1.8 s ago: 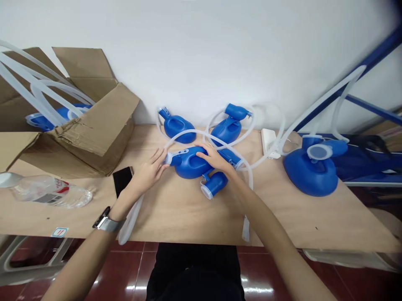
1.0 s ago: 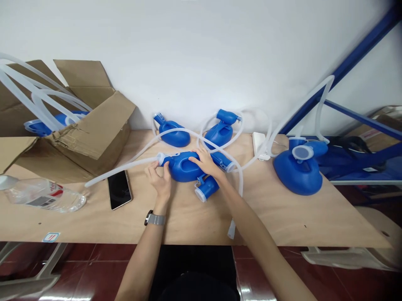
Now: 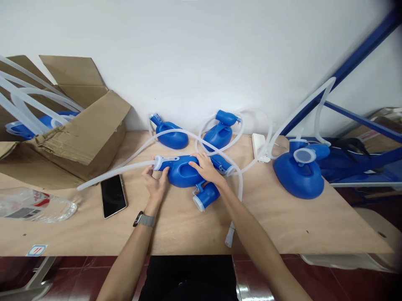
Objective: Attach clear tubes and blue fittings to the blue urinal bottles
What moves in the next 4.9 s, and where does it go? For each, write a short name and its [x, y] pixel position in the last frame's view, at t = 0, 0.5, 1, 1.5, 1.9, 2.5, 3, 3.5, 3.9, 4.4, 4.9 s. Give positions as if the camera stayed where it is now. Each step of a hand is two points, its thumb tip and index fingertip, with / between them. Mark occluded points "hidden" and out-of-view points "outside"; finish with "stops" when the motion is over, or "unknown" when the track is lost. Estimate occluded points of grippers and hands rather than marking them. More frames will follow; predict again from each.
blue funnel fitting with handle: [207, 196] [207, 196] [207, 196] [207, 196] [207, 196] [207, 196] [207, 196] [211, 196] [187, 198] [177, 206] [174, 213]
clear corrugated tube: [174, 130] [175, 130] [174, 130] [175, 130] [176, 130] [177, 131] [174, 130] [180, 131] [179, 131] [180, 128] [187, 129]
left hand: [166, 167]/[153, 166] [163, 169]/[155, 167] [172, 159]/[171, 164] [170, 160]/[170, 167] [175, 162]/[169, 166] [168, 160]/[169, 157] [167, 175]/[170, 170] [205, 205]/[200, 183] [179, 206]/[177, 191] [169, 212]/[171, 204] [168, 217]/[162, 206]
right hand: [189, 161]/[189, 157] [188, 159]/[189, 158] [171, 157]/[183, 160] [173, 165]/[182, 159] [174, 165]/[183, 158] [173, 164]/[184, 158] [217, 184]/[213, 177] [235, 224]/[230, 222] [224, 198]/[218, 197] [211, 198]/[202, 193] [206, 206]/[202, 201]

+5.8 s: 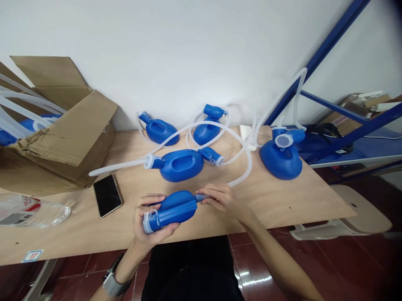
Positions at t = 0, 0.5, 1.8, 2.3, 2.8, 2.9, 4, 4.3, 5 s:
blue funnel fitting with handle: [172, 210] [178, 201] [177, 201] [178, 202] [178, 203] [178, 203] [170, 199] [116, 190] [154, 188]
clear corrugated tube: [195, 125] [193, 125] [193, 131] [193, 131] [194, 132] [194, 132] [193, 133] [205, 114] [203, 132]
left hand: [177, 220]/[160, 209] [178, 201]/[165, 196] [169, 197]/[163, 199] [170, 197]/[164, 199] [171, 198]/[165, 200] [171, 198]/[165, 200] [164, 196]/[158, 195] [108, 190]/[96, 192] [149, 194]/[131, 179]
right hand: [201, 201]/[195, 194] [199, 206]/[195, 198] [210, 196]/[201, 198] [209, 198]/[201, 205] [208, 200]/[205, 210] [208, 200]/[204, 210] [209, 203]/[205, 211] [237, 193]/[232, 195] [217, 171]/[215, 164]

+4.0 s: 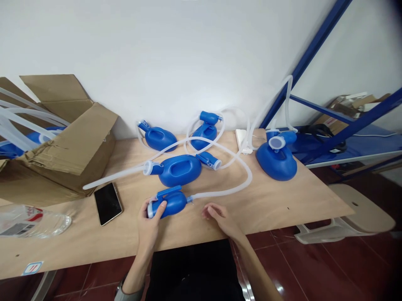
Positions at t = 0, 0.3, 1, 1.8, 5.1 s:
blue urinal bottle: [179, 171] [179, 171] [179, 171] [179, 171] [133, 167]
blue funnel fitting with handle: [169, 203] [117, 195] [153, 192] [172, 154] [102, 160]
clear corrugated tube: [190, 139] [201, 121] [199, 137] [194, 145] [178, 137]
left hand: [164, 201]/[157, 201] [109, 195]/[98, 199] [149, 199]/[131, 186] [174, 140]/[165, 149] [122, 171]/[113, 169]
right hand: [208, 206]/[204, 214] [234, 196]/[230, 198] [214, 174]/[212, 167] [180, 206]/[187, 174] unknown

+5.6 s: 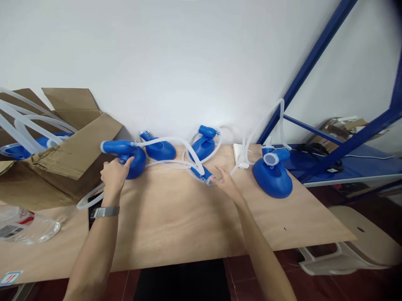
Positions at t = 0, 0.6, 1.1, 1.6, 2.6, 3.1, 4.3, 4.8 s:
blue urinal bottle: [133, 162] [135, 152] stops
blue funnel fitting with handle: [117, 148] [123, 137] stops
clear corrugated tube: [179, 140] [181, 160] [177, 154] stops
blue funnel fitting with handle: [202, 174] [201, 177] [183, 174] [169, 165] [151, 152] [154, 162] [154, 169] [154, 169]
blue urinal bottle: [202, 149] [202, 149] [202, 149] [202, 149] [203, 153] [209, 176] [199, 216] [208, 206]
blue funnel fitting with handle: [208, 131] [208, 131] [208, 131] [208, 131] [207, 134] [212, 151] [187, 188] [173, 187]
clear corrugated tube: [219, 146] [219, 146] [219, 146] [219, 146] [219, 146] [223, 182] [241, 214] [241, 219]
translucent lid with ring: hidden hidden hidden hidden hidden [204, 151] [179, 195] [160, 196]
left hand: [133, 157]/[121, 160] [132, 149]/[124, 148] [165, 187]/[167, 175] [174, 172]/[161, 160] [154, 153]/[140, 147] [154, 160]/[142, 157] [186, 200]/[181, 183] [169, 199]/[163, 185]
right hand: [209, 176]/[211, 166] [203, 185]/[206, 173] [182, 182]/[187, 171] [171, 181]/[175, 165] [197, 149]/[202, 144] [205, 174]/[210, 175] [188, 197]/[187, 179] [205, 191]/[205, 171]

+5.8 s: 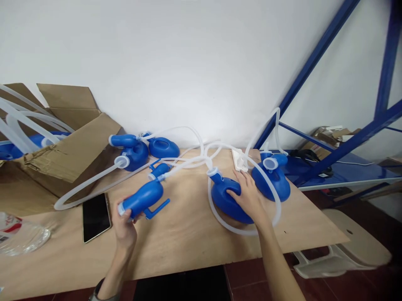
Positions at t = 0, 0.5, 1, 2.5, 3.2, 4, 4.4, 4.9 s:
blue funnel fitting with handle: [143, 199] [184, 201] [180, 190] [190, 191] [190, 190] [189, 190] [181, 194] [174, 189]
clear corrugated tube: [276, 201] [276, 205] [271, 198] [271, 198] [271, 198] [271, 198] [274, 192] [268, 187]
translucent lid with ring: [122, 210] [173, 208] [169, 190] [167, 196] [153, 198] stops
left hand: [130, 206]/[129, 198] [178, 210]/[175, 193] [168, 186]/[170, 180] [175, 195]/[168, 199] [179, 197]/[177, 198] [165, 194]/[167, 185] [178, 197]/[176, 186] [169, 188]/[169, 186]
right hand: [230, 187]/[232, 171] [183, 204]/[178, 192] [177, 193]/[178, 182] [187, 193]/[183, 186] [191, 190]/[184, 186] [191, 190]/[184, 186] [185, 197]/[179, 191] [195, 184]/[191, 177]

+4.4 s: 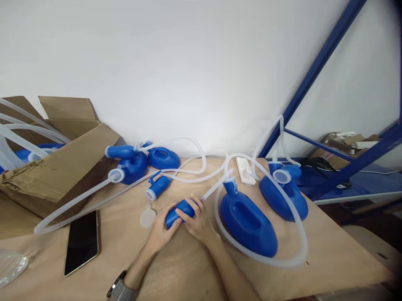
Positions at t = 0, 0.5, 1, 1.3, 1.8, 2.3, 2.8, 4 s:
blue funnel fitting with handle: [180, 212] [172, 207] [174, 212] [170, 210] [187, 220] [183, 226] [187, 236] [176, 198]
clear corrugated tube: [300, 226] [293, 222] [299, 223] [306, 228] [287, 211] [291, 217] [278, 219] [283, 212]
left hand: [177, 217]/[175, 203] [167, 207]/[167, 203] [168, 206]/[170, 209] [167, 208]/[166, 206] [180, 231]/[181, 215] [178, 226]/[176, 217] [177, 247]/[181, 238] [174, 206]/[175, 194]
right hand: [185, 216]/[178, 210] [196, 201]/[192, 193] [191, 202]/[187, 201] [198, 198]/[194, 201] [221, 185]/[215, 198] [216, 183]/[211, 194] [222, 192]/[217, 203] [242, 181]/[255, 171]

